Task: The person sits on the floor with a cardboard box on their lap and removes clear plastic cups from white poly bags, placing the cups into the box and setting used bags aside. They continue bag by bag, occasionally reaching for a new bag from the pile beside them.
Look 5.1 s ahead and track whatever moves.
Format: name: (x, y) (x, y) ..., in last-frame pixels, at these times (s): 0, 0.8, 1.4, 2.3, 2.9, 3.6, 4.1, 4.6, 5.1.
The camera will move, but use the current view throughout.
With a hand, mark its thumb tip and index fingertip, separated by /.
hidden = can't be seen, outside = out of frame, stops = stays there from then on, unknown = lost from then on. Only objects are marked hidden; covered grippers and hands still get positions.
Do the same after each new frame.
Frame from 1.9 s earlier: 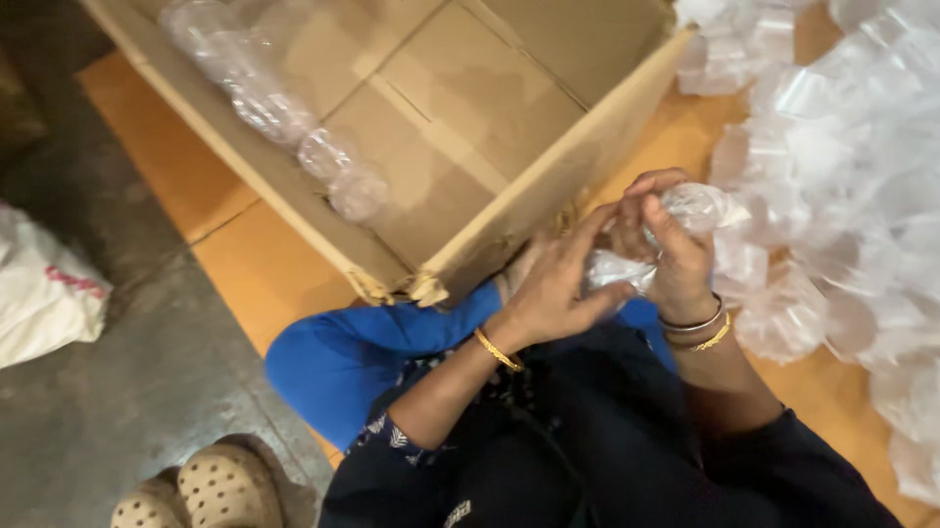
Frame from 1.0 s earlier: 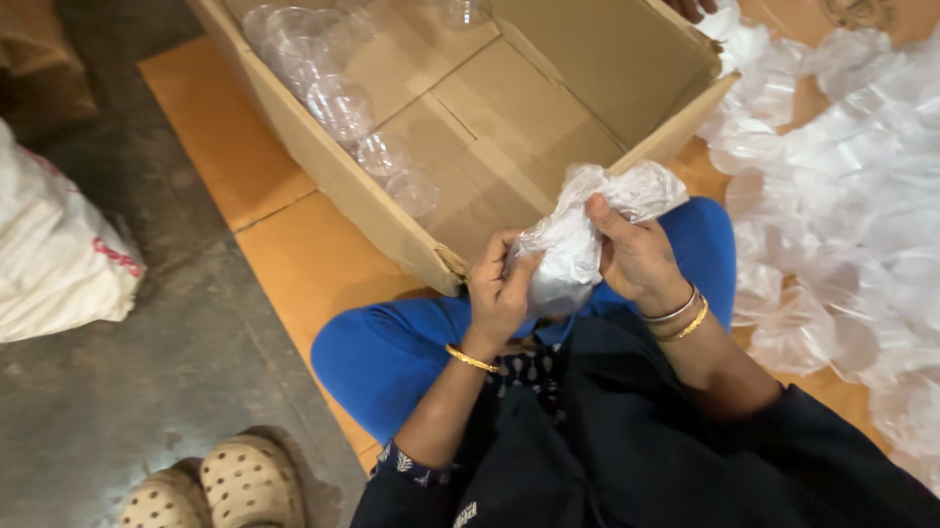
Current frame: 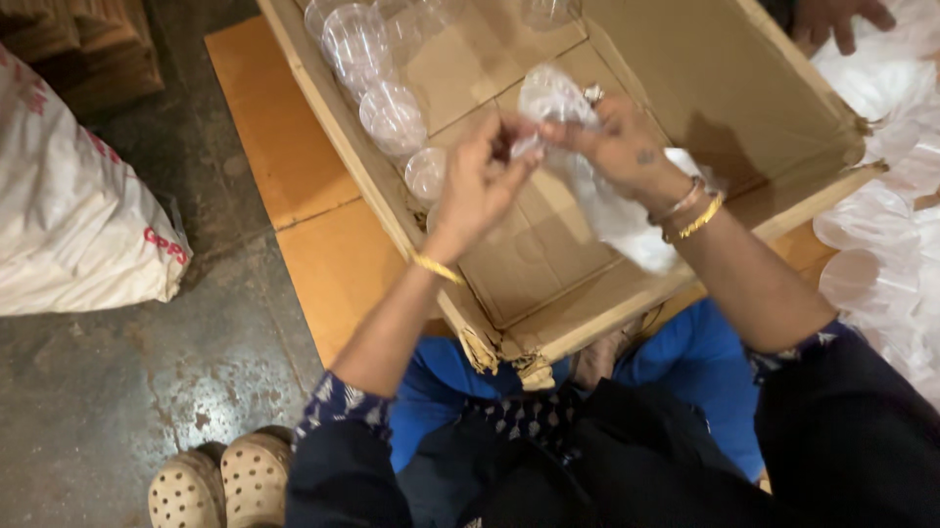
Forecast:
bunch of white poly bags: (595, 169) (593, 124) (572, 173) (611, 213) (720, 130) (819, 204) (844, 225) (831, 371) (699, 260)
single translucent poly bag: hidden hidden hidden hidden hidden hidden (689, 217) (672, 439) (557, 198)
clear plastic cup: (429, 173) (429, 173) (420, 174) (548, 170) (574, 215) stops
left hand: (532, 156)/(518, 138) (466, 232)/(482, 178) (414, 130)/(397, 126) (546, 149)/(527, 157) (627, 148)/(612, 100) (668, 213)/(659, 193) (674, 237)/(662, 230) (587, 434)/(596, 403) (523, 194)/(517, 201)
right hand: (551, 134)/(561, 137) (561, 89)/(561, 88) (523, 115)/(524, 107) (574, 138)/(570, 153) (681, 132)/(690, 112) (706, 202)/(756, 187) (748, 199)/(719, 218) (814, 454)/(841, 436) (593, 212)/(603, 205)

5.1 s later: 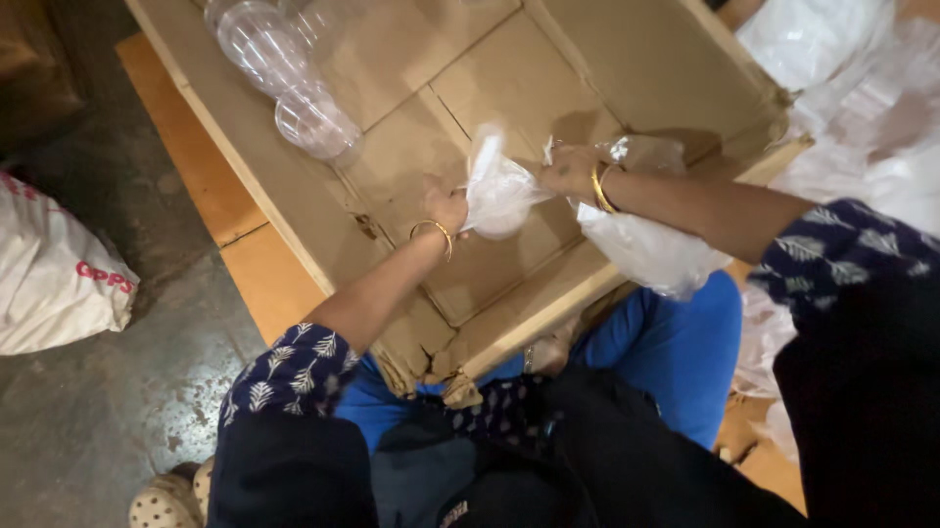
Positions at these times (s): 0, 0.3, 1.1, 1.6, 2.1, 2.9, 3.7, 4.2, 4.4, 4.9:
bunch of white poly bags: (646, 235) (626, 255) (763, 198) outside (755, 365) (672, 362) (687, 418) (681, 404) (680, 374) (658, 336)
single translucent poly bag: (499, 183) (502, 211) (666, 317) outside hidden hidden hidden hidden hidden hidden
single translucent poly bag: hidden hidden hidden hidden hidden (606, 307) (631, 328) (593, 333) (585, 320) (592, 394)
clear plastic cup: (496, 210) (491, 209) (692, 379) hidden hidden hidden hidden hidden hidden hidden
left hand: (464, 183)/(461, 190) (476, 187)/(475, 193) (574, 367)/(599, 301) (600, 348)/(608, 282) (600, 369)/(606, 334) (572, 381)/(557, 365) (603, 409)/(581, 394) (586, 388)/(581, 386) (588, 395)/(582, 383) (621, 424)/(609, 391)
right hand: (537, 195)/(547, 187) (527, 195)/(536, 195) (798, 269)/(778, 263) outside (715, 384)/(770, 367) (652, 343)/(672, 296) (618, 401)/(660, 389) (609, 387)/(661, 387) (619, 390)/(663, 386) (634, 354)/(648, 365)

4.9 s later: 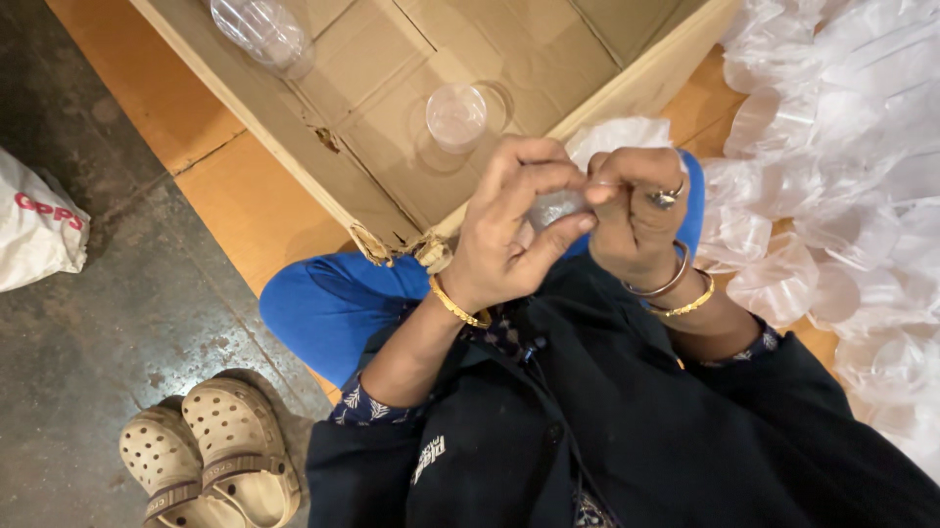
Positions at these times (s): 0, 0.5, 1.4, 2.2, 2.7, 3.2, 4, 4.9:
bunch of white poly bags: (620, 147) (651, 151) (705, 160) (788, 188) (636, 37) (606, 85) (665, 26) (785, 159)
single translucent poly bag: (561, 208) (558, 185) (543, 246) (603, 335) (468, 113) (467, 158) (504, 176) hidden
clear plastic cup: (457, 116) (457, 116) (457, 116) (457, 116) (457, 116) (462, 113) (521, 185) hidden
left hand: (588, 225)/(576, 187) (578, 210)/(560, 168) (479, 260)/(481, 269) (431, 409)/(438, 393) (422, 93)/(405, 81) (449, 113)/(438, 123) (449, 124)/(499, 85) (566, 220)/(572, 132)
right hand: (598, 172)/(612, 176) (599, 151)/(606, 151) (586, 233)/(615, 237) (766, 332)/(766, 325) (483, 88)/(474, 85) (489, 109)/(499, 117) (534, 73)/(531, 74) (808, 98)/(822, 82)

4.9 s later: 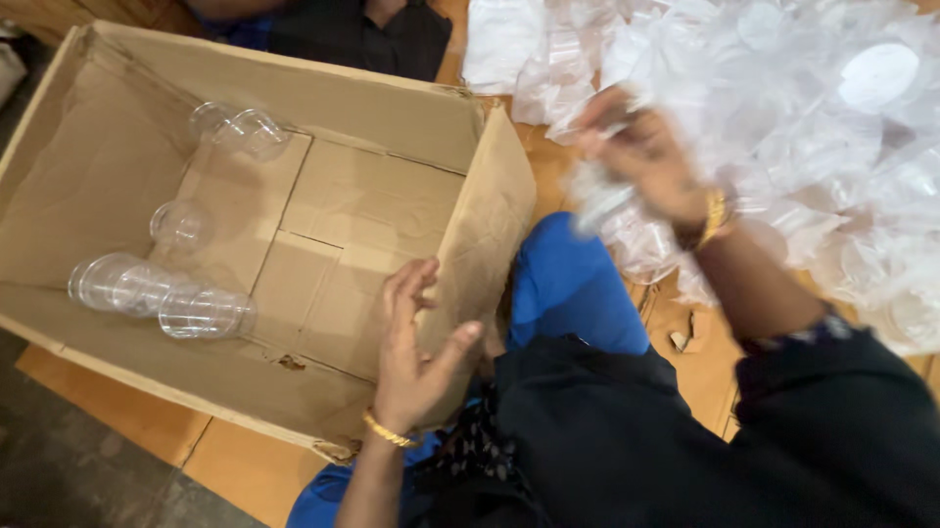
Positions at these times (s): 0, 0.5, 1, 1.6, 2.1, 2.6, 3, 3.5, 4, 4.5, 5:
bunch of white poly bags: (605, 183) (458, 285) (442, 259) (450, 293) (461, 346) (437, 321) (432, 323) (462, 338) (437, 230) (456, 244) (452, 267)
clear plastic cup: (198, 311) (198, 311) (198, 311) (198, 311) (198, 311) (198, 311) (198, 311) (198, 311) (198, 311) (207, 306) (210, 285)
left hand: (474, 327)/(433, 265) (448, 303)/(444, 289) (455, 308)/(416, 274) (441, 318)/(413, 294) (407, 351)/(399, 314) (403, 348)/(369, 318) (402, 355)/(356, 324) (394, 345)/(337, 318) (184, 281)/(111, 302) (233, 304)/(156, 319) (249, 286)/(174, 294)
right hand: (584, 141)/(585, 126) (453, 190)/(430, 182) (448, 250)/(436, 230) (442, 264)/(433, 263) (417, 288)/(412, 284) (425, 281)/(425, 272) (419, 275)/(416, 269) (421, 274)/(404, 255) (401, 239)/(389, 215) (393, 238)/(385, 214) (400, 226)/(401, 209)

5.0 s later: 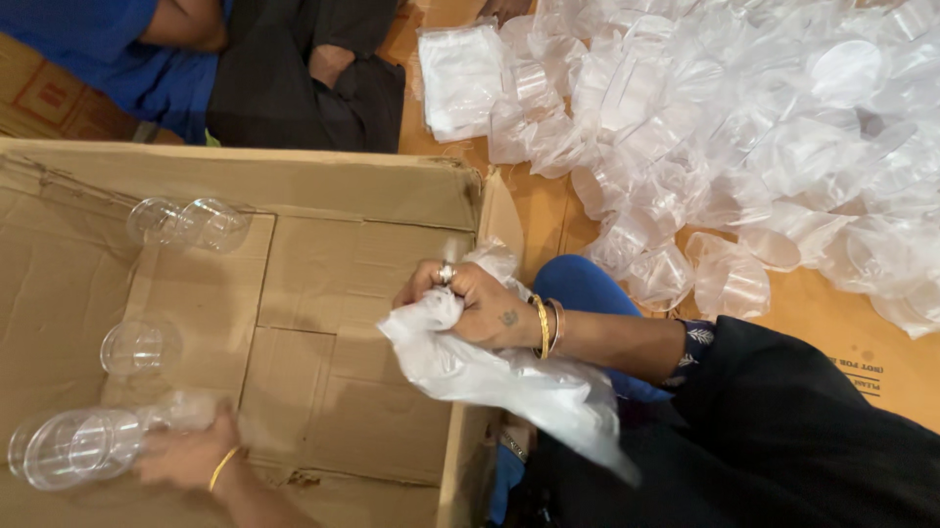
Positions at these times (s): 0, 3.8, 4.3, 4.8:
bunch of white poly bags: (492, 367) (722, 311) (678, 334) (626, 349)
clear plastic cup: (188, 417) hidden (363, 336) (363, 336)
right hand: (421, 329)/(420, 312) (685, 266)/(696, 264) (636, 291)/(642, 288) (590, 315)/(598, 310)

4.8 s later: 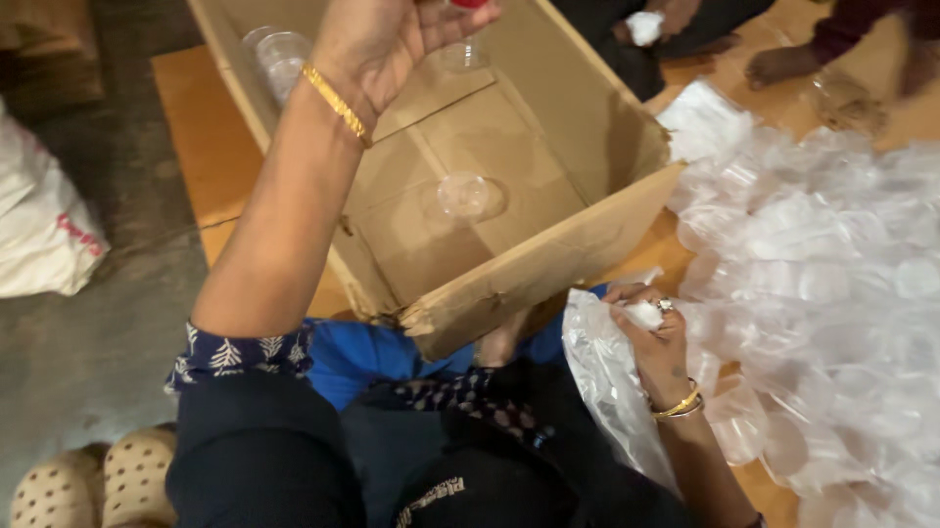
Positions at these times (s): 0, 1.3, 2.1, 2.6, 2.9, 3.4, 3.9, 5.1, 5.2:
bunch of white poly bags: (614, 359) (528, 247) (532, 264) (524, 273) (531, 283) (543, 304) (539, 309) (525, 305) (513, 295)
small paper tea cup: (467, 4) (459, 211) (451, 232) (435, 238) (353, 236) (183, 275) (173, 322) (179, 305) (175, 302)
left hand: outside (432, 205)/(443, 189) (458, 261)/(454, 178) (447, 264)/(439, 183) (369, 259)/(346, 185) (209, 273)/(146, 244) (192, 317)/(134, 298) (197, 298)/(136, 291) (187, 285)/(122, 282)
right hand: (616, 316)/(626, 316) (440, 239)/(462, 187) (440, 256)/(467, 212) (441, 273)/(463, 240) (480, 277)/(496, 251) (523, 277)/(530, 266) (534, 294)/(527, 270) (526, 295)/(525, 268) (519, 289)/(526, 245)

